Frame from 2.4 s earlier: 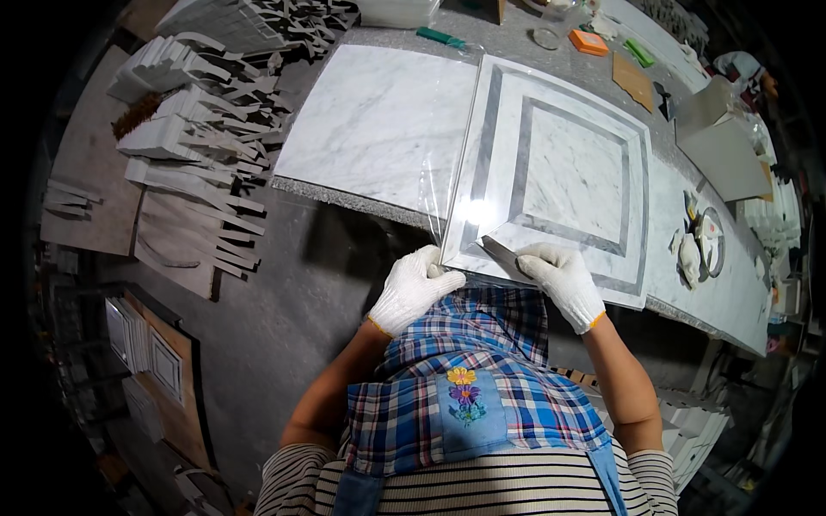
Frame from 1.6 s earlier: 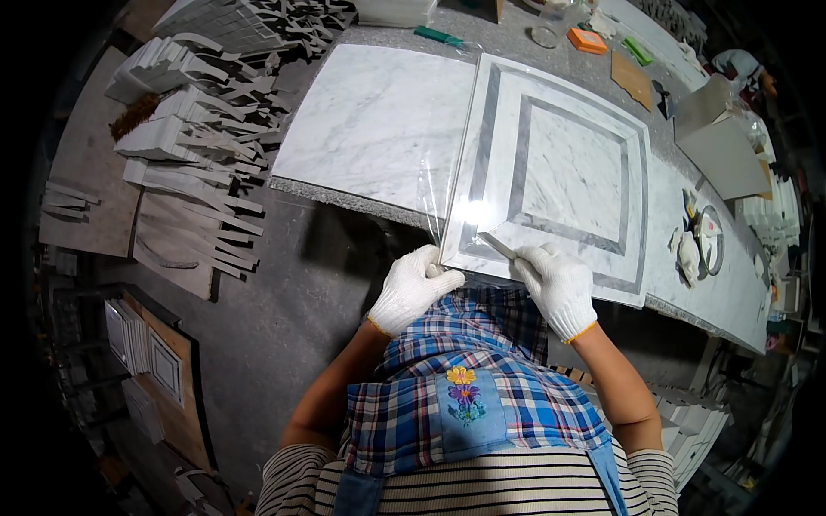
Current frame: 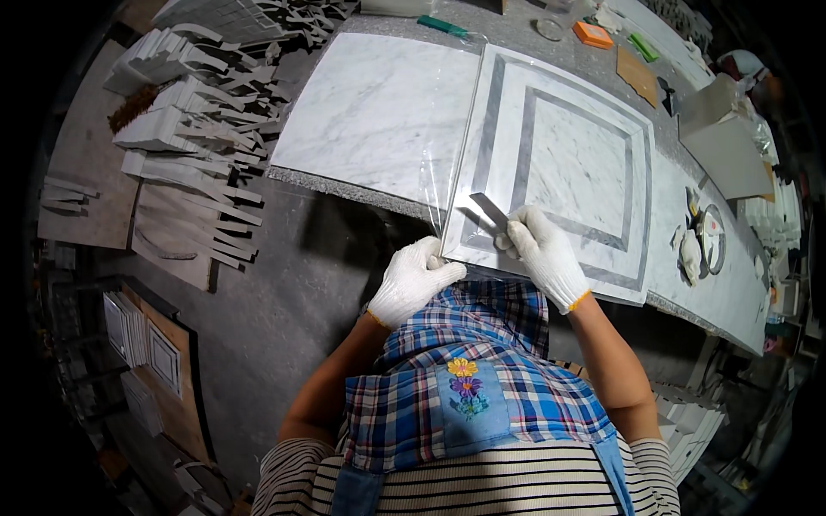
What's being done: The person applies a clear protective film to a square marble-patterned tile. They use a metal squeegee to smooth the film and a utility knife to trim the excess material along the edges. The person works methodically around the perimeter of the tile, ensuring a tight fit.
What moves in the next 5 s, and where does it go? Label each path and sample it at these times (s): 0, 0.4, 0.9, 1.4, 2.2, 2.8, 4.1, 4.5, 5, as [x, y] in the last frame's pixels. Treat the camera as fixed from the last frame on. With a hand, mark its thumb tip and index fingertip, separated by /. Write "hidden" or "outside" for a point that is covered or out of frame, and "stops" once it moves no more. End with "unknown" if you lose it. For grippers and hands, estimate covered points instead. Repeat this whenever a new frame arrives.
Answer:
flat metal scraper blade: [492, 212] [463, 196] [463, 205] [480, 200] [505, 183] [539, 172] [700, 244] [695, 242] [704, 240]
left hand: [461, 269]/[433, 272] [462, 270]/[433, 273] [461, 269]/[432, 273] [459, 271]/[435, 271] [446, 272]/[443, 263] [448, 268]/[439, 268] [437, 267]/[419, 269] stops
right hand: [512, 224]/[509, 229] [487, 207]/[484, 216] [487, 213]/[487, 212] [502, 214]/[500, 216] [503, 206]/[487, 206] [534, 194]/[520, 191] [703, 250]/[702, 247] [699, 246]/[697, 245] [707, 250]/[704, 252]

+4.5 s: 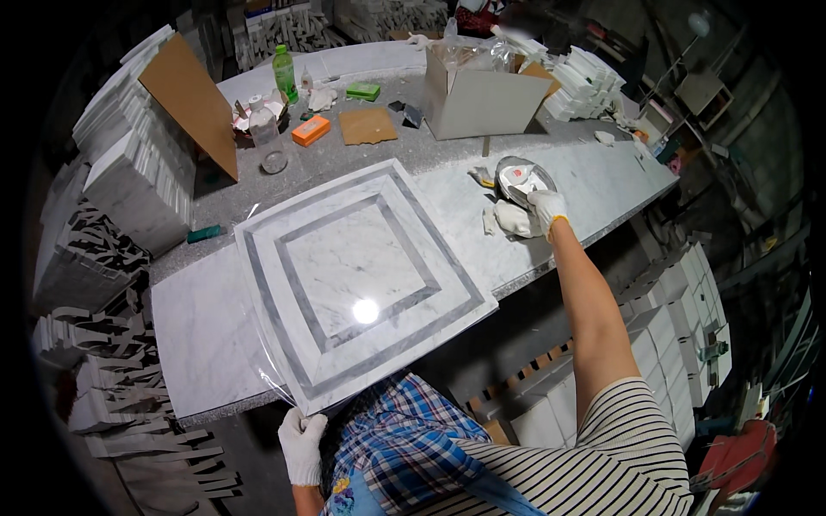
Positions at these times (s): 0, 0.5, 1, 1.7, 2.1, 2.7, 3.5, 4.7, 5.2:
flat metal scraper blade: [521, 196] [521, 191] [410, 291] [342, 372] [341, 371] [342, 373] [339, 372] [320, 376] [325, 378]
right hand: [527, 195]/[526, 196] [530, 195]/[529, 199] [427, 291]/[422, 290] [357, 368]/[355, 365] [358, 369]/[355, 363] [360, 370]/[358, 364] [359, 367]/[356, 359] [334, 362]/[327, 360] [352, 375]/[332, 371]

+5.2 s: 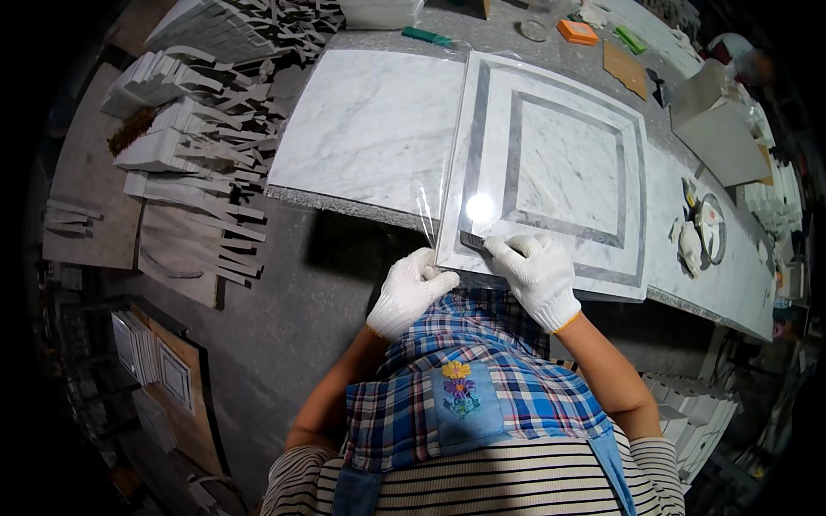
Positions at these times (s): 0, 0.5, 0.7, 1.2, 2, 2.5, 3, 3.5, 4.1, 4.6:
flat metal scraper blade: [479, 244] [473, 240] [473, 239] [505, 235] [474, 239] [491, 237] [623, 226] [702, 242] [693, 232] [701, 235]
left hand: [452, 280]/[439, 278] [452, 277]/[434, 281] [452, 276]/[437, 279] [450, 274]/[438, 276] [451, 273]/[434, 277] [451, 272]/[432, 279] [450, 274]/[443, 273] [436, 272]/[427, 277] [431, 272]/[415, 278] [436, 273]/[424, 278]
right hand: [505, 259]/[494, 242] [504, 262]/[487, 242] [504, 261]/[486, 241] [521, 253]/[520, 237] [500, 248]/[494, 235] [513, 255]/[511, 242] [629, 249]/[628, 238] [705, 254]/[701, 251] [697, 238]/[695, 238] [703, 239]/[699, 239]

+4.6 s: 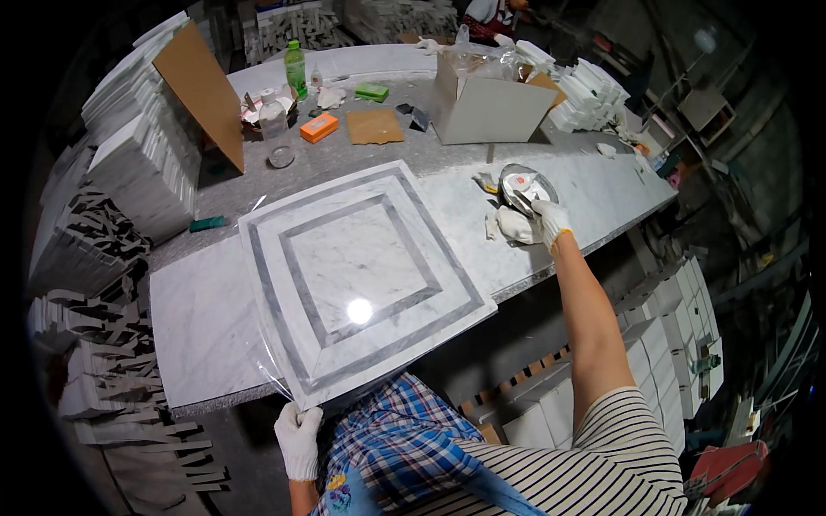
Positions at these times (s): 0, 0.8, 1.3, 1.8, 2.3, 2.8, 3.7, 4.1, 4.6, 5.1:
flat metal scraper blade: [527, 201] [356, 370] [331, 387] [329, 388] [331, 380] [317, 393] [485, 250] [533, 206] [535, 197] hidden
small translucent glue bottle: [519, 181] [519, 181] [519, 181] [519, 181] [519, 181] [519, 181] [519, 181] [519, 181] [519, 181] [496, 180]
left hand: [315, 412]/[311, 420] [323, 407]/[313, 420] [324, 407]/[316, 415] [324, 407]/[317, 415] [324, 407]/[317, 414] [323, 406]/[319, 408] [308, 400]/[321, 409] [300, 404]/[312, 415] [298, 408]/[310, 420] [307, 409]/[317, 416]
right hand: [530, 203]/[527, 205] [375, 361]/[370, 359] [350, 388]/[347, 382] [349, 391]/[344, 380] [351, 385]/[349, 379] [344, 400]/[326, 390] [479, 272]/[477, 257] [537, 224]/[539, 218] [534, 187]/[540, 189] [521, 182]/[526, 180]

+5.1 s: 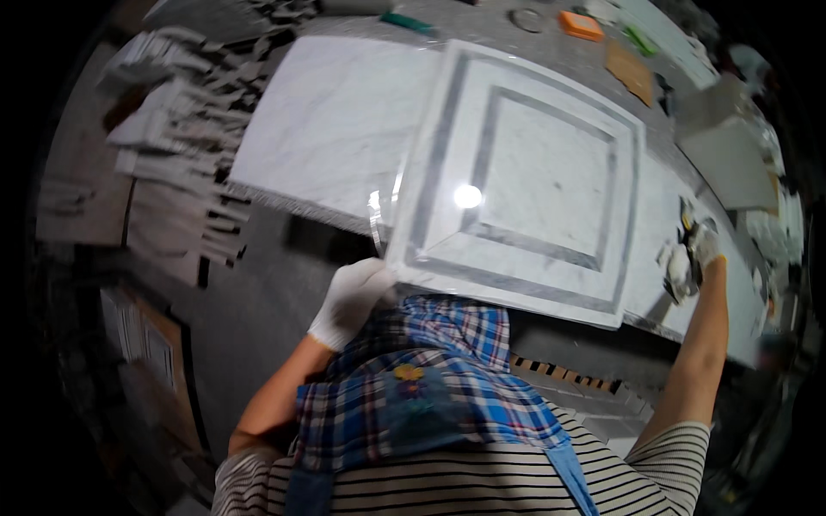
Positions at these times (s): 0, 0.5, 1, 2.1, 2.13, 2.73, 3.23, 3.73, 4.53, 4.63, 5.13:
small translucent glue bottle: [700, 218] [692, 201] [485, 255] [470, 272] [470, 272] [469, 271] [469, 271] [469, 271] [461, 282] stops
left hand: [390, 276]/[394, 289] [399, 269]/[402, 286] [402, 269]/[407, 282] [409, 284]/[408, 279] stops
right hand: [694, 230]/[697, 232] [692, 197]/[689, 190] [485, 277]/[493, 254] [468, 281]/[477, 261] [468, 281]/[477, 261] [467, 280]/[476, 261] [468, 280]/[477, 262] [468, 280]/[476, 261] [457, 291]/[465, 269] stops

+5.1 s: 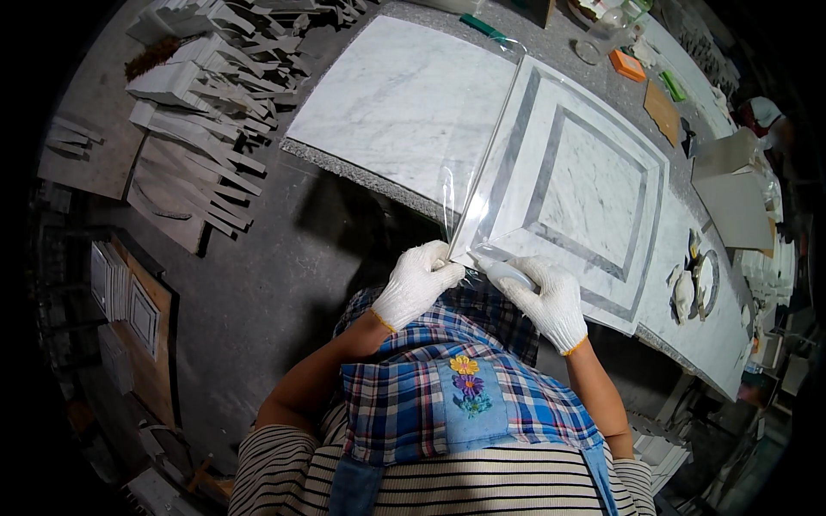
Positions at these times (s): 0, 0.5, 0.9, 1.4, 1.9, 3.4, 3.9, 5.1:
flat metal scraper blade: hidden hidden hidden hidden hidden hidden [701, 293] [655, 247]
small translucent glue bottle: [506, 275] [507, 273] [512, 270] [519, 267] [519, 267] [705, 262] stops
right hand: [504, 285]/[512, 267] [504, 282]/[512, 263] [511, 279]/[515, 263] [521, 275]/[525, 262] [520, 274]/[525, 262] [703, 262]/[706, 264] [700, 292]/[702, 292] [655, 266]/[649, 261]

